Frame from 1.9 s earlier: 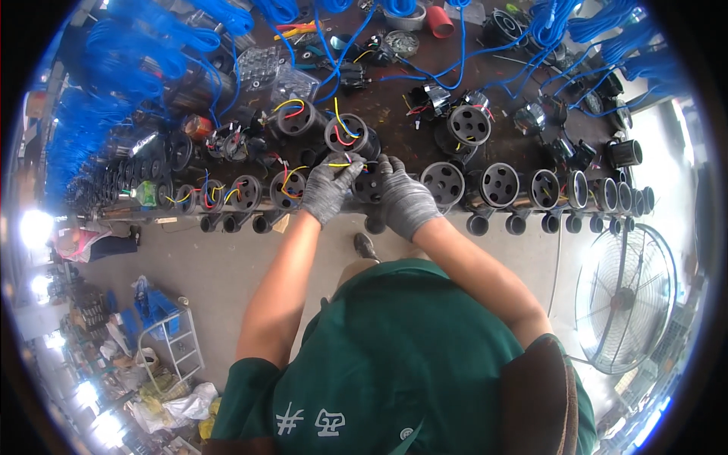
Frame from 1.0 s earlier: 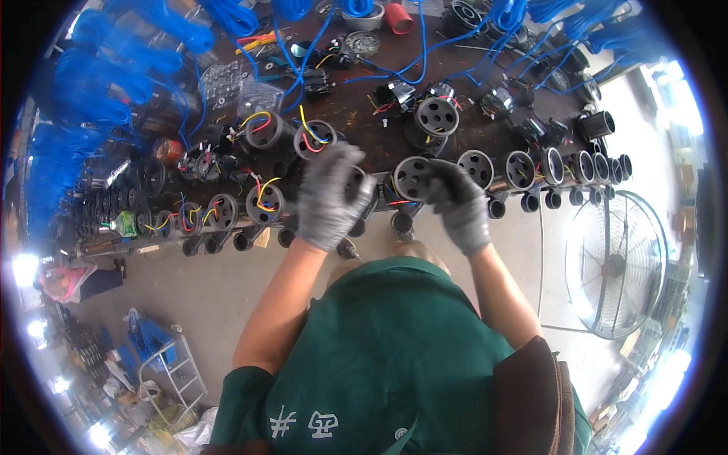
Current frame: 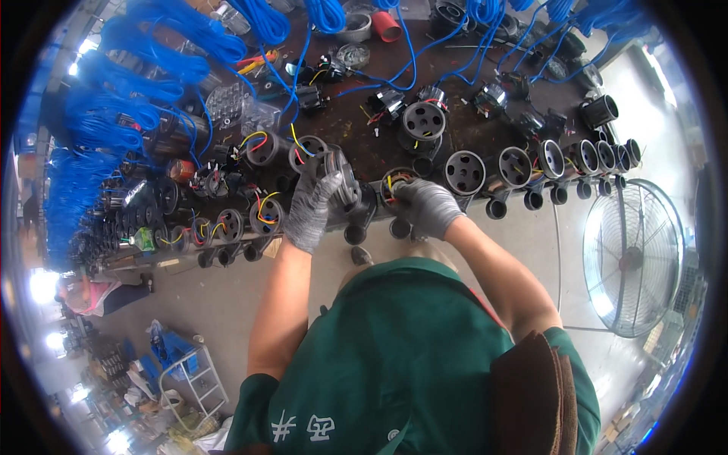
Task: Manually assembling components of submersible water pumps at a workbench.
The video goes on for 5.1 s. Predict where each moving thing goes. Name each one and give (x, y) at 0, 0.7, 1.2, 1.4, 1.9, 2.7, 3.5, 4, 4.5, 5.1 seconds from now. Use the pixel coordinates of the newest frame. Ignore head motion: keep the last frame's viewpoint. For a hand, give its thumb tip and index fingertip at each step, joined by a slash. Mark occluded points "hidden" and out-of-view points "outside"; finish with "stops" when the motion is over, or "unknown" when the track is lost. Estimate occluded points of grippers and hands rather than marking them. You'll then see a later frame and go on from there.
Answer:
round grey perforated pump end cap: (339, 180) (363, 174) (378, 174) (394, 183) (408, 196) (408, 191) (400, 188) stops
round grey perforated pump end cap: (423, 119) (423, 119) (423, 119) (423, 119) (423, 119) (423, 119) (427, 124) (361, 122) (330, 146) (342, 149)
left hand: (339, 175)/(339, 152) (343, 162)/(367, 159) (366, 177)/(377, 147) (394, 204)/(385, 145) (417, 228)/(412, 153) (405, 215)/(409, 167) (425, 150)/(421, 99) (377, 139)/(338, 96) (350, 164)/(312, 124) (364, 168)/(325, 129)
right hand: (399, 206)/(403, 198) (404, 177)/(401, 169) (397, 177)/(395, 171) (406, 177)/(396, 163) (419, 184)/(415, 168) (419, 154)/(419, 152) (504, 148)/(500, 140) (432, 112)/(423, 102) (442, 131)/(423, 121) (448, 137)/(431, 136)

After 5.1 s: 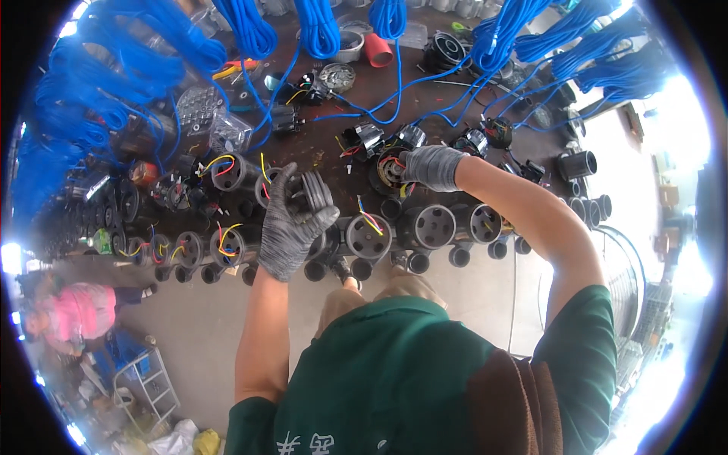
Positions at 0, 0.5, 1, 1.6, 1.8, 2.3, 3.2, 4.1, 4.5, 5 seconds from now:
round grey perforated pump end cap: (313, 193) (346, 177) (335, 160) (344, 158) (351, 160) stops
left hand: (333, 215)/(297, 166) (346, 166)/(335, 155) (327, 150)/(335, 143) (338, 146)/(336, 140) (348, 149)/(342, 138) (350, 152)/(343, 137) (358, 147)/(347, 137) (363, 152)/(346, 142) stops
right hand: (421, 179)/(403, 176) (392, 144)/(388, 141) (385, 158)/(370, 138) (385, 153)/(372, 148) (377, 152)/(367, 146) (377, 155)/(366, 144) (384, 149)/(371, 141) (386, 148)/(375, 140) (390, 156)/(382, 153) (398, 163)/(385, 154)

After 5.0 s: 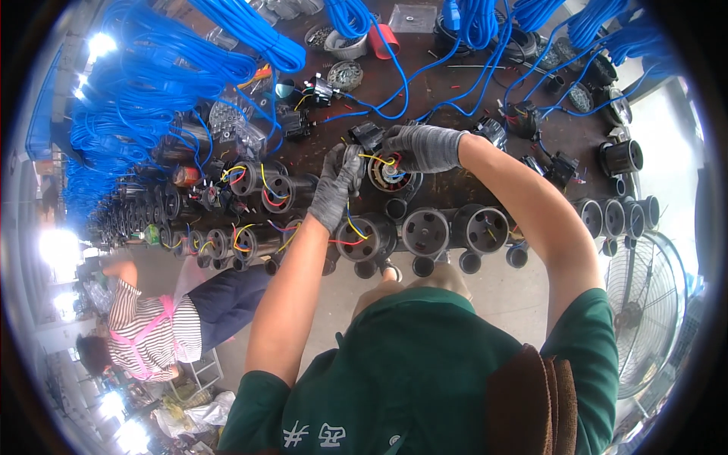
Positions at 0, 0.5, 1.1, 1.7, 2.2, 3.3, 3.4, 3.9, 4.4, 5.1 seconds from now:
round grey perforated pump end cap: (353, 166) (352, 167) (354, 168) (354, 167) (359, 162) (358, 163) (358, 163) (362, 158) (376, 157) (395, 164)
left hand: (354, 157)/(349, 145) (358, 159)/(351, 145) (351, 156)/(347, 146) (353, 158)/(347, 144) (375, 170)/(358, 142) (356, 151)/(358, 148) (356, 150)/(359, 148) (375, 165)/(360, 143) (399, 177)/(369, 147) (382, 154)/(378, 151)
right hand: (399, 162)/(384, 154) (410, 172)/(399, 169) (395, 153)/(378, 146) (380, 151)/(373, 144) (390, 148)/(381, 140) (382, 145)/(380, 137) (384, 147)/(381, 139) (378, 145)/(374, 140) (397, 151)/(392, 139) (400, 159)/(403, 145)

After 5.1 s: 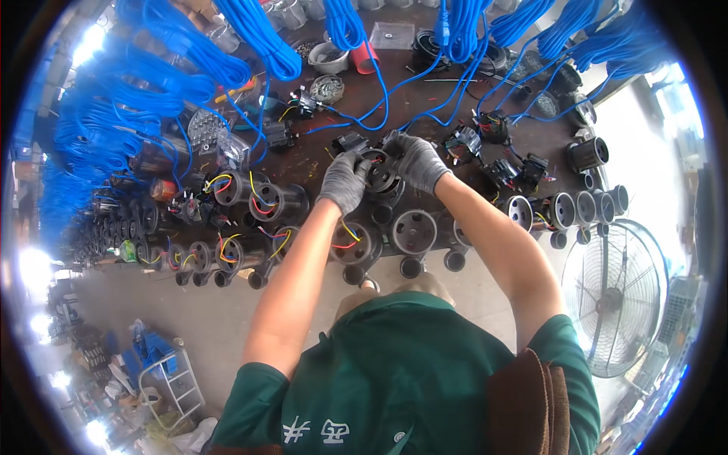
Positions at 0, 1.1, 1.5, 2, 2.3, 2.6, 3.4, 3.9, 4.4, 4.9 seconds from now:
round grey perforated pump end cap: (414, 231) (414, 231) (419, 233) (350, 204) (350, 222) (352, 221) (378, 224) (376, 224) (376, 220) (385, 225)
left hand: (368, 162)/(362, 159) (351, 156)/(344, 146) (412, 252)/(429, 209) (348, 206)/(341, 176) (347, 225)/(333, 193) (348, 224)/(337, 193) (366, 210)/(381, 198) (367, 208)/(376, 194) (373, 209)/(381, 190) (384, 215)/(389, 196)
right hand: (385, 166)/(386, 154) (381, 189)/(378, 146) (459, 226)/(460, 203) (410, 242)/(414, 230) (403, 240)/(406, 232) (403, 237)/(403, 225) (410, 238)/(412, 234) (410, 236)/(412, 231) (402, 240)/(406, 236) (409, 231)/(405, 223)

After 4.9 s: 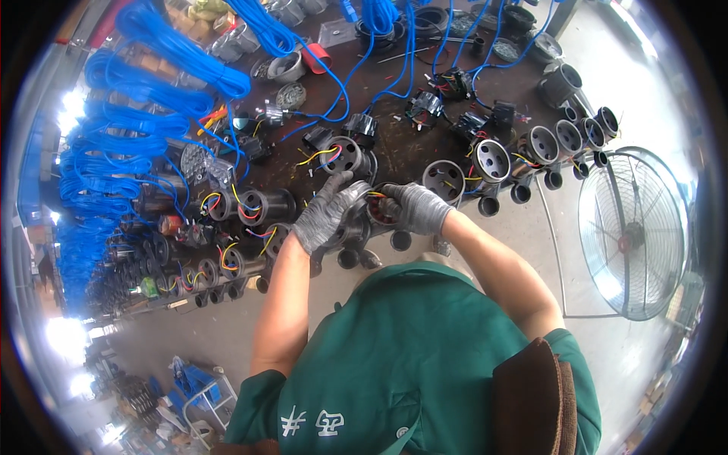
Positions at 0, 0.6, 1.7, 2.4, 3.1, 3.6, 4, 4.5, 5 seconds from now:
round grey perforated pump end cap: (354, 200) (377, 210) (395, 204) stops
round grey perforated pump end cap: (444, 181) (444, 181) (444, 181) (444, 181) (387, 157) (375, 184) (385, 197) (411, 196) (423, 199)
left hand: (353, 192)/(358, 175) (386, 234)/(377, 172) (381, 226)/(410, 197) (427, 211)/(431, 145) (388, 176)/(353, 130) (380, 199)/(357, 154) (376, 207)/(371, 167) (415, 218)/(382, 172) (429, 218)/(391, 172)
right hand: (384, 203)/(381, 197) (400, 209)/(391, 196) (451, 232)/(447, 224) (477, 217)/(473, 204) (456, 200)/(446, 167) (433, 173)/(429, 167) (430, 190)/(428, 182) (426, 196)/(426, 187) (427, 194)/(425, 187)

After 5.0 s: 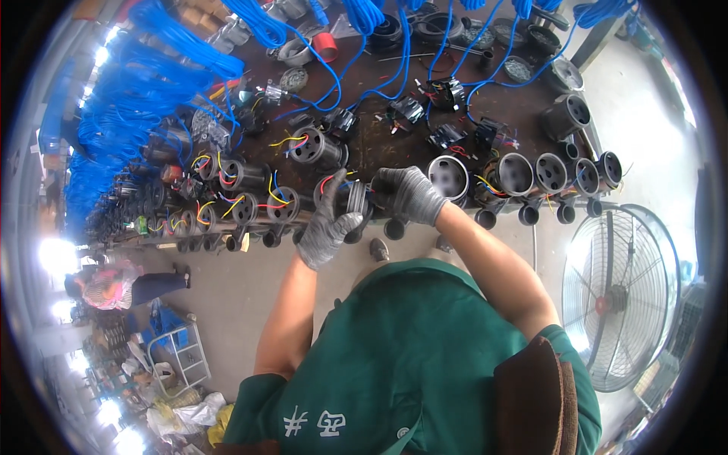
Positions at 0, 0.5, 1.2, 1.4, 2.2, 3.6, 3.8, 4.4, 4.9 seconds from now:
round grey perforated pump end cap: (355, 200) (365, 202) (382, 202) (386, 201) (391, 194) (391, 187) stops
round silver perforated pump end cap: (447, 177) (447, 177) (447, 177) (447, 177) (447, 177) (447, 177) (449, 177) (394, 141) (377, 162)
left hand: (362, 219)/(344, 169) (377, 225)/(353, 167) (396, 226)/(368, 176) (400, 224)/(372, 173) (382, 188)/(383, 176) (391, 192)/(378, 155) (441, 203)/(453, 150) (402, 159)/(372, 108) (382, 179)/(359, 136)
right hand: (377, 196)/(378, 189) (384, 204)/(377, 187) (403, 187)/(399, 178) (396, 192)/(395, 179) (401, 182)/(401, 173) (419, 205)/(413, 173) (484, 223)/(478, 213) (440, 202)/(425, 170) (444, 190)/(440, 174)

